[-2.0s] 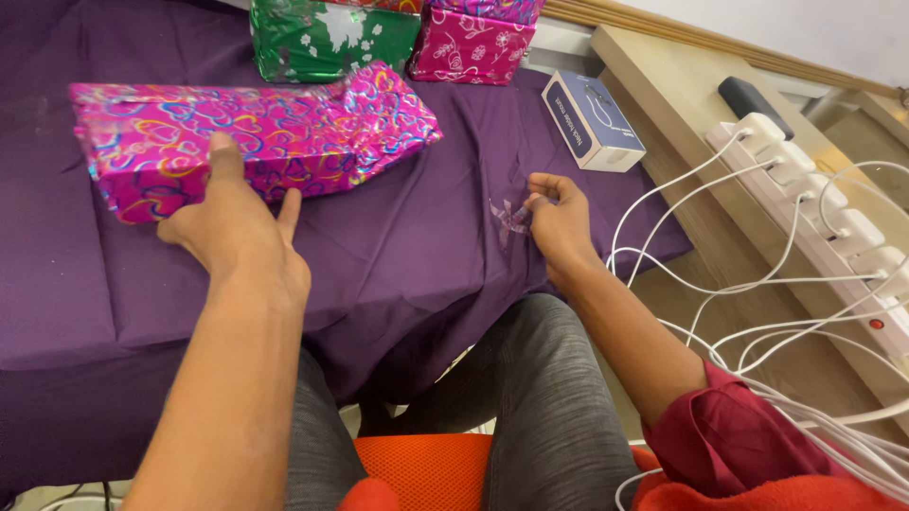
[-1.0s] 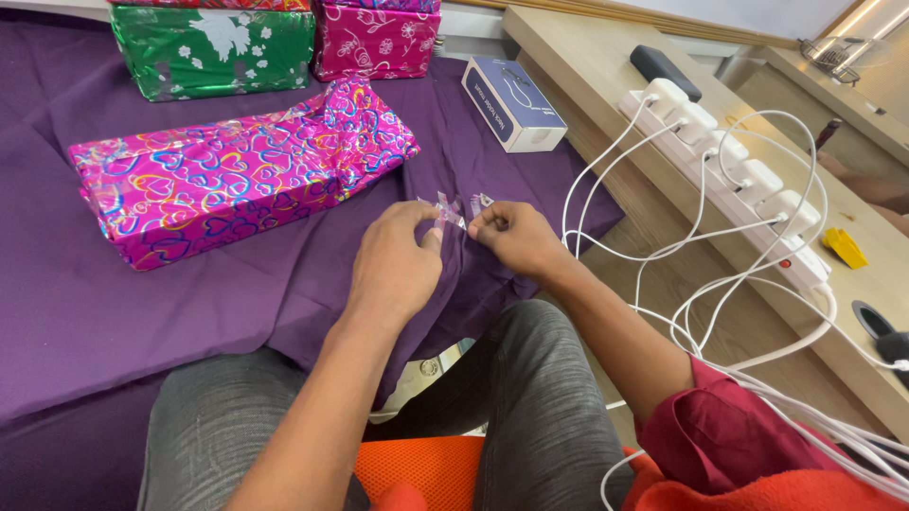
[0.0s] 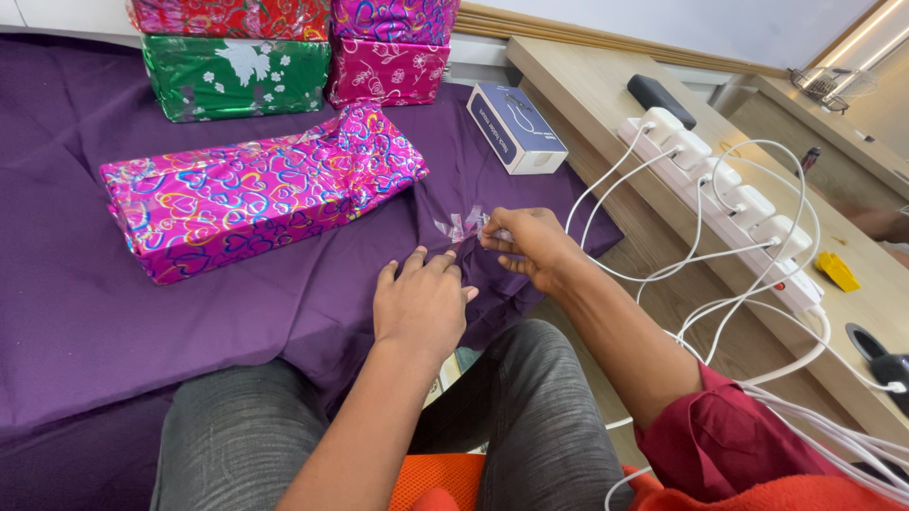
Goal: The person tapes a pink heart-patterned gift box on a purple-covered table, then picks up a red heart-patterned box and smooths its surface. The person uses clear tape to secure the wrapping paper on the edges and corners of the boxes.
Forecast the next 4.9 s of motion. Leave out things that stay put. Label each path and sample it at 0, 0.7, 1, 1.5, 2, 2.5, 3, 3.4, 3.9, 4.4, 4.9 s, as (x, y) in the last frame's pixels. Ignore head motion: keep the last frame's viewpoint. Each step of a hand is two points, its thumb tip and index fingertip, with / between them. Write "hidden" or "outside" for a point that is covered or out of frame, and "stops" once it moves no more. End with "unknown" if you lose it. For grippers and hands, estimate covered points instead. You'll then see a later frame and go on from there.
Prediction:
clear tape strip: (469, 227) (542, 99) (519, 100) (485, 115) (446, 152) outside (458, 78) (442, 94) (421, 84) outside (393, 74)
clear tape strip with pink paper residue: (456, 227) (531, 90) (495, 103) (473, 124) (428, 140) (326, 84) (427, 170) (420, 190) (396, 180) (315, 268) (401, 264)
left hand: (471, 292)/(451, 270) (477, 300)/(453, 278) (465, 291)/(453, 274) (407, 98)/(464, 132) (420, 97)/(403, 82) (326, 87)/(293, 69) (429, 173)/(404, 136) (419, 198)/(399, 162) (392, 182)/(376, 163) (358, 145)/(373, 155) (428, 217)/(419, 216)
right hand: (490, 223)/(488, 228) (562, 101)/(560, 109) (543, 105)/(527, 113) (532, 129)/(523, 143) (481, 166)/(477, 174) (512, 103)/(475, 50) (452, 128)/(449, 83) (427, 159)/(430, 96) (403, 152)/(415, 82) (291, 227)/(259, 27) (408, 191)/(390, 70)

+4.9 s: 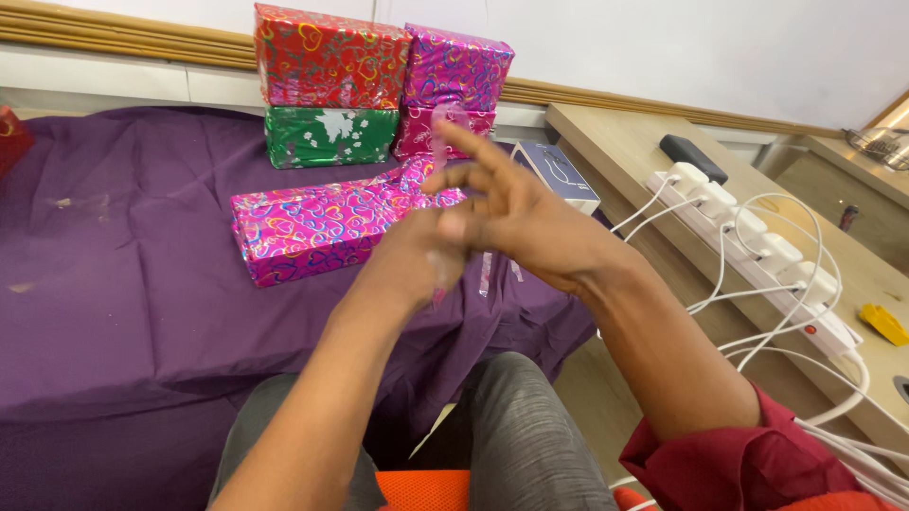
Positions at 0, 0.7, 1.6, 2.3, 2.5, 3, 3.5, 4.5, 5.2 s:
long pink heart-patterned gift box: (345, 223) (345, 223) (369, 219) (351, 186) (364, 190) (363, 209) (369, 193) (365, 201) (359, 209)
clear tape strip: (440, 133) (423, 202) (439, 197) (482, 142) (460, 117) (461, 116) (419, 79) (382, 168) (377, 177)
clear tape strip with pink paper residue: (439, 277) (372, 267) (315, 283) hidden hidden hidden hidden hidden hidden
left hand: (463, 242)/(455, 242) (418, 186)/(436, 204) (326, 248)/(255, 259) (339, 191)/(313, 115) (359, 184)/(364, 109) (347, 211)/(354, 151) (354, 201)/(359, 143) (359, 198)/(365, 141) (370, 207)/(350, 142)
right hand: (447, 213)/(438, 130) (470, 237)/(456, 242) (449, 238)/(442, 208) (487, 184)/(477, 153) (497, 166)/(474, 136) (494, 147)/(482, 139) (453, 124)/(440, 109) (405, 185)/(393, 188) (393, 195)/(382, 195)

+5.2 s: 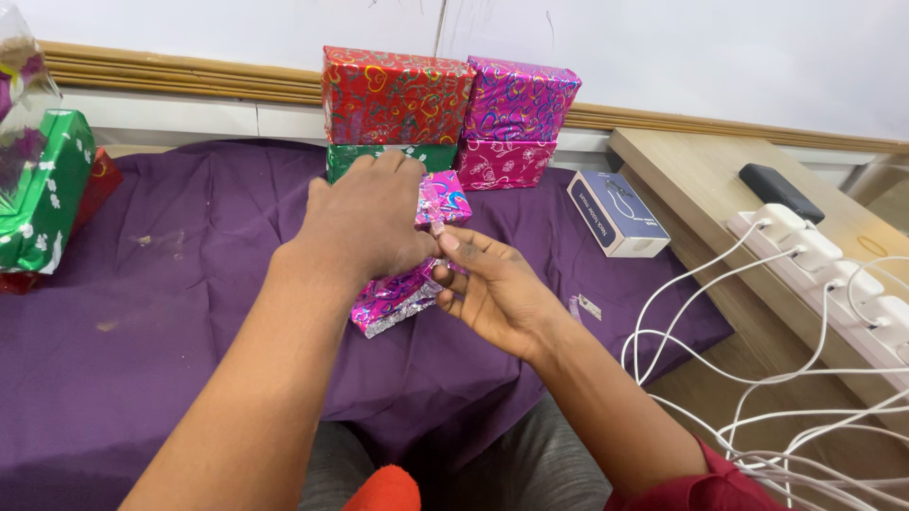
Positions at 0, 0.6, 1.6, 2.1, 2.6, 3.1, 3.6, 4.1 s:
long pink heart-patterned gift box: (419, 255) (408, 248) (403, 240) (407, 241) (417, 225) (447, 128) (494, 120) (467, 148)
clear tape strip with pink paper residue: hidden hidden hidden hidden hidden (389, 289) (402, 294) (404, 271)
left hand: (428, 248)/(410, 181) (392, 229)/(396, 168) (441, 192)/(396, 154) (425, 219)/(398, 157) (420, 208)/(374, 147) (344, 170)/(353, 177) (420, 174)/(355, 187) (457, 179)/(385, 106)
right hand: (452, 238)/(441, 236) (430, 210)/(460, 206) (425, 208)/(448, 220) (415, 246)/(434, 257) (469, 232)/(475, 245) (486, 188)/(437, 212) (518, 177)/(484, 180) (475, 232)/(494, 183)

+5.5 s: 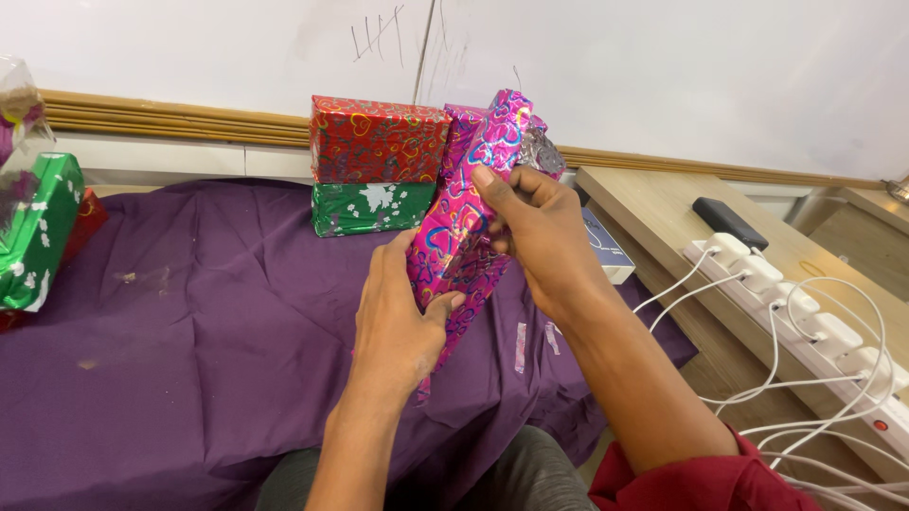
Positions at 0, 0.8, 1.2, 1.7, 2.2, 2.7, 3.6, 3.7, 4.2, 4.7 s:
long pink heart-patterned gift box: (463, 238) (454, 218) (442, 222) (462, 242) (446, 261) (435, 269) (434, 240) (439, 239) (447, 243) (453, 240)
clear tape strip with pink paper residue: (423, 380) (412, 338) (383, 319) (389, 323) (394, 306) (390, 322) (408, 316) (412, 315) (435, 311) (431, 315)
left hand: (459, 297)/(410, 232) (456, 247)/(402, 199) (453, 231)/(392, 185) (476, 254)/(434, 210) (434, 232)/(408, 223) (431, 253)/(411, 232) (424, 230)/(403, 231) (426, 232)/(401, 232) (438, 238)/(412, 232) (443, 235)/(417, 235)
right hand: (481, 176)/(487, 203) (589, 138)/(581, 143) (488, 209)/(468, 208) (482, 209)/(473, 204) (467, 252)/(454, 240) (449, 259)/(439, 251) (456, 237)/(457, 226) (457, 235)/(464, 227) (465, 231)/(478, 226) (490, 219)/(488, 204)

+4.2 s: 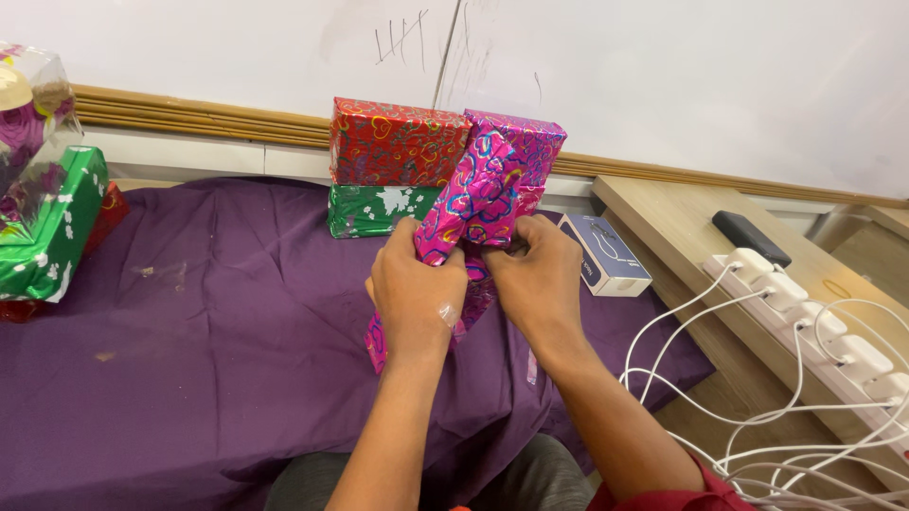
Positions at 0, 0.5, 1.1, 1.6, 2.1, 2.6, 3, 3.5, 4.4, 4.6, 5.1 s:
long pink heart-patterned gift box: (466, 250) (471, 247) (476, 258) (470, 261) (482, 264) (486, 264) (488, 264) (486, 266) (475, 258) (470, 263) (475, 266)
clear tape strip with pink paper residue: (452, 319) (447, 323) (421, 321) (419, 332) (439, 330) (442, 331) (461, 334) (472, 330) (437, 339) (431, 321) (454, 322)
left hand: (457, 245)/(430, 238) (462, 242)/(435, 241) (464, 249)/(448, 243) (458, 251)/(441, 249) (477, 258)/(451, 252) (496, 264)/(454, 256) (481, 257)/(450, 250) (480, 255)/(451, 246) (481, 260)/(444, 244) (501, 260)/(440, 240) (458, 246)/(436, 238)
right hand: (485, 238)/(497, 234) (510, 227)/(508, 212) (482, 248)/(476, 237) (498, 253)/(485, 241) (493, 253)/(495, 246) (508, 259)/(510, 243) (504, 250)/(516, 239) (511, 260)/(519, 239) (499, 269)/(498, 225) (504, 236)/(518, 204) (591, 222)/(580, 206)

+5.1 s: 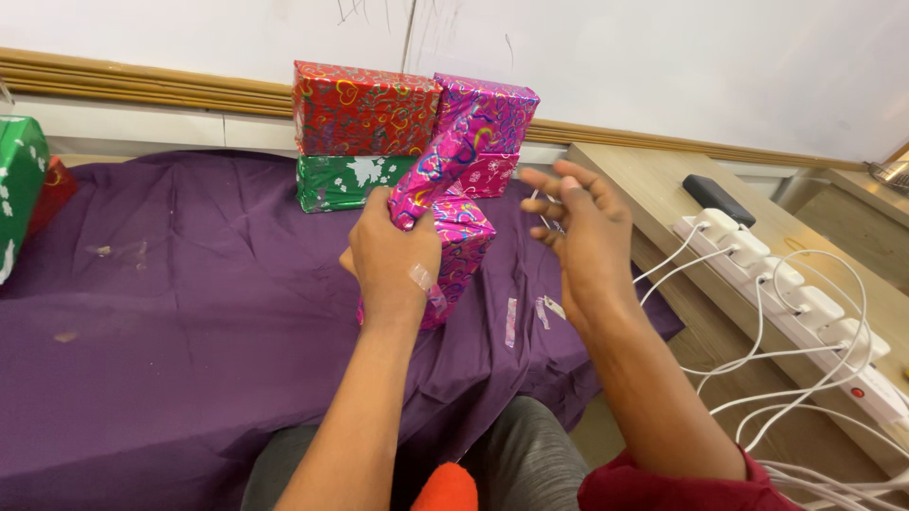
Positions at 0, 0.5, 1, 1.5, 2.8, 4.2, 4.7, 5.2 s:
long pink heart-patterned gift box: (447, 227) (450, 235) (445, 234) (440, 233) (431, 247) (448, 249) (463, 232) (423, 241)
clear tape strip with pink paper residue: (428, 285) (425, 288) (415, 289) (388, 290) (378, 252) hidden hidden (328, 246)
left hand: (428, 206)/(405, 200) (426, 209)/(407, 200) (441, 209)/(411, 205) (395, 199)/(393, 185) (442, 213)/(426, 186) (412, 191)/(417, 184) (436, 184)/(419, 145) (351, 159)/(347, 107)
right hand: (563, 176)/(552, 162) (480, 187)/(451, 201) (457, 190)/(442, 201) (470, 184)/(451, 199) (466, 198)/(449, 202) (459, 201)/(449, 205) (456, 209)/(444, 202) (462, 191)/(450, 206)

